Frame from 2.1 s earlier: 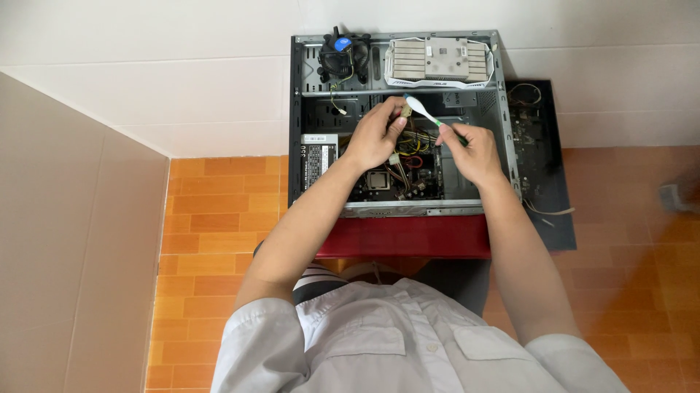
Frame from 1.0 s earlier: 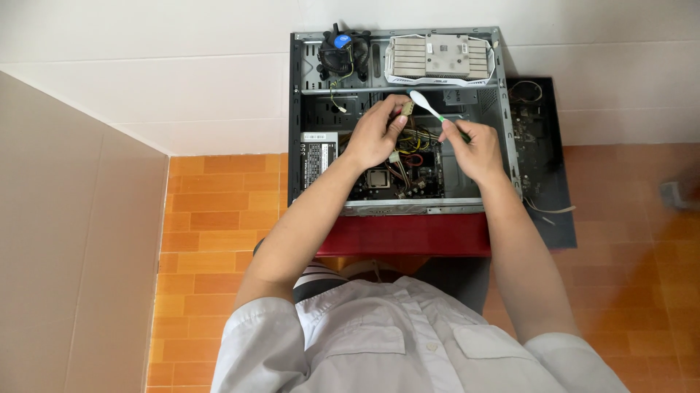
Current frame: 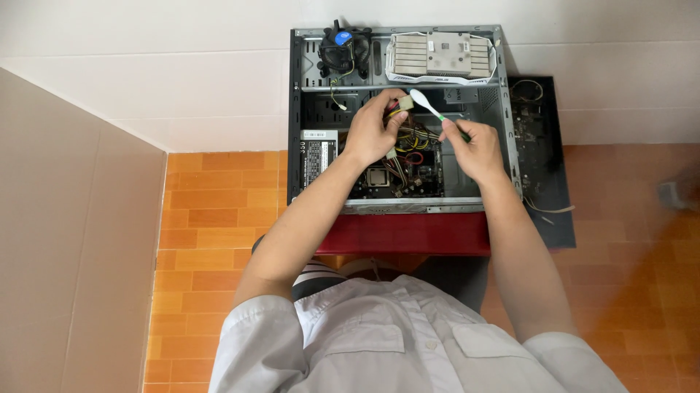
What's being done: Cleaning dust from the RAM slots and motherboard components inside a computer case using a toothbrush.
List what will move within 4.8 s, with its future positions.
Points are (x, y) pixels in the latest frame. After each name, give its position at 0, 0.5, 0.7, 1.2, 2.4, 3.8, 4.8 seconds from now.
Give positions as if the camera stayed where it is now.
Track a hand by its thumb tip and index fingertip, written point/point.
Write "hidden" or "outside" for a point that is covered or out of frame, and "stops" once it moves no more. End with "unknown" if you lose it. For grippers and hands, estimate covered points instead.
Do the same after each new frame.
green and white toothbrush: (441, 116) (434, 120) (439, 117) (438, 116) (441, 116) (428, 129) (432, 130)
white power connector with colored wires: (405, 103) (404, 104) (406, 103) (406, 104) (405, 102) hidden (401, 172)
left hand: (404, 111)/(406, 95) (406, 114)/(407, 95) (406, 113)/(407, 95) (399, 107)/(412, 101) (399, 106)/(405, 95) (425, 151)/(431, 147) (390, 126)/(405, 125)
right hand: (444, 123)/(441, 142) (440, 124)/(438, 144) (443, 123)/(440, 141) (443, 124)/(440, 143) (445, 124)/(443, 142) (429, 136)/(451, 157) (430, 145)/(441, 152)

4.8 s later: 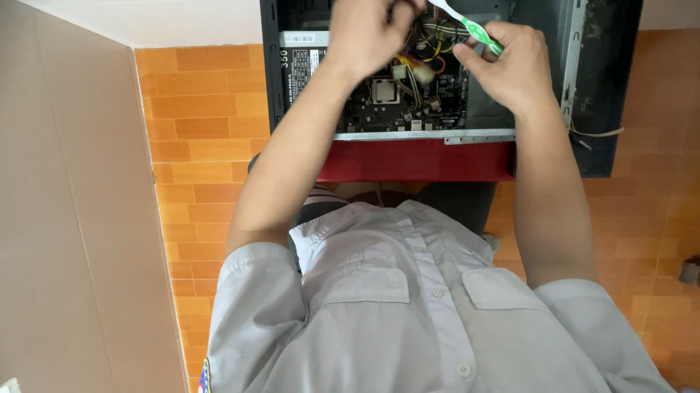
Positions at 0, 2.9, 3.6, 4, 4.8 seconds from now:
green and white toothbrush: (465, 21) outside outside (489, 2) outside
left hand: (406, 17)/(427, 16) (419, 2)/outside (418, 12)/outside (420, 28)/outside (420, 19)/outside
right hand: (459, 44)/(473, 54) (503, 9)/(486, 28) (490, 14)/(478, 35) (492, 15)/(483, 42) (504, 8)/(486, 38)

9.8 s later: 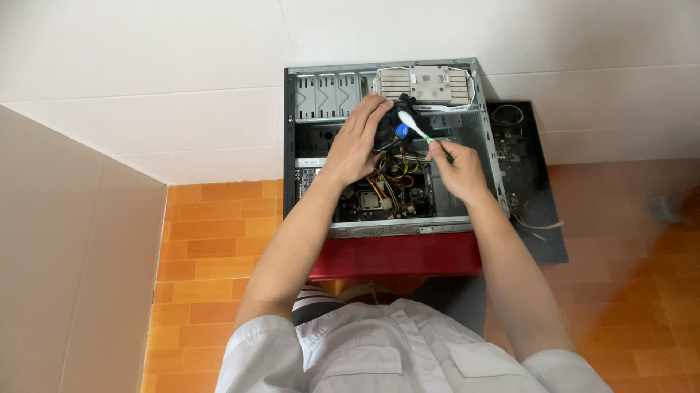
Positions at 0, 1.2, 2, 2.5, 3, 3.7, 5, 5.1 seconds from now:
green and white toothbrush: (427, 138) (430, 134) (425, 139) (432, 136) (426, 138) (431, 137) (440, 132) (442, 129)
left hand: (387, 150)/(394, 102) (389, 150)/(391, 100) (387, 150)/(392, 101) (388, 151)/(392, 101) (388, 151)/(393, 102) (387, 153)/(394, 103) (400, 165)/(389, 108) (400, 166)/(388, 108)
right hand: (434, 145)/(430, 162) (437, 144)/(439, 161) (432, 145)/(438, 163) (436, 144)/(440, 161) (433, 146)/(438, 163) (434, 146)/(438, 162) (443, 140)/(450, 159) (444, 140)/(452, 158)

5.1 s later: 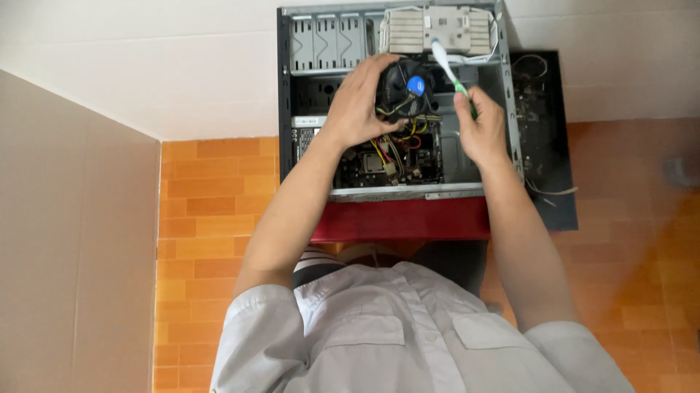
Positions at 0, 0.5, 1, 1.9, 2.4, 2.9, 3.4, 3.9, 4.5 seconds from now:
green and white toothbrush: (456, 82) (461, 83) (471, 81) (480, 80) (476, 86) (463, 76) (445, 86) stops
black CPU cooler fan with blue label: (407, 86) (417, 87) (433, 101) (436, 89) (427, 90) (411, 77) (408, 78) (405, 76) (402, 72)
left hand: (408, 125)/(396, 57) (413, 123)/(398, 61) (421, 130)/(428, 71) (418, 119)/(406, 69) (428, 108)/(413, 69) (418, 99)/(392, 43) (410, 102)/(395, 54) (408, 98)/(390, 55) (405, 94)/(387, 52)
right hand: (458, 96)/(465, 116) (447, 101)/(458, 110) (454, 96)/(459, 101) (445, 103)/(466, 101) (436, 103)/(461, 72) (447, 100)/(461, 111) (449, 97)/(451, 122) stops

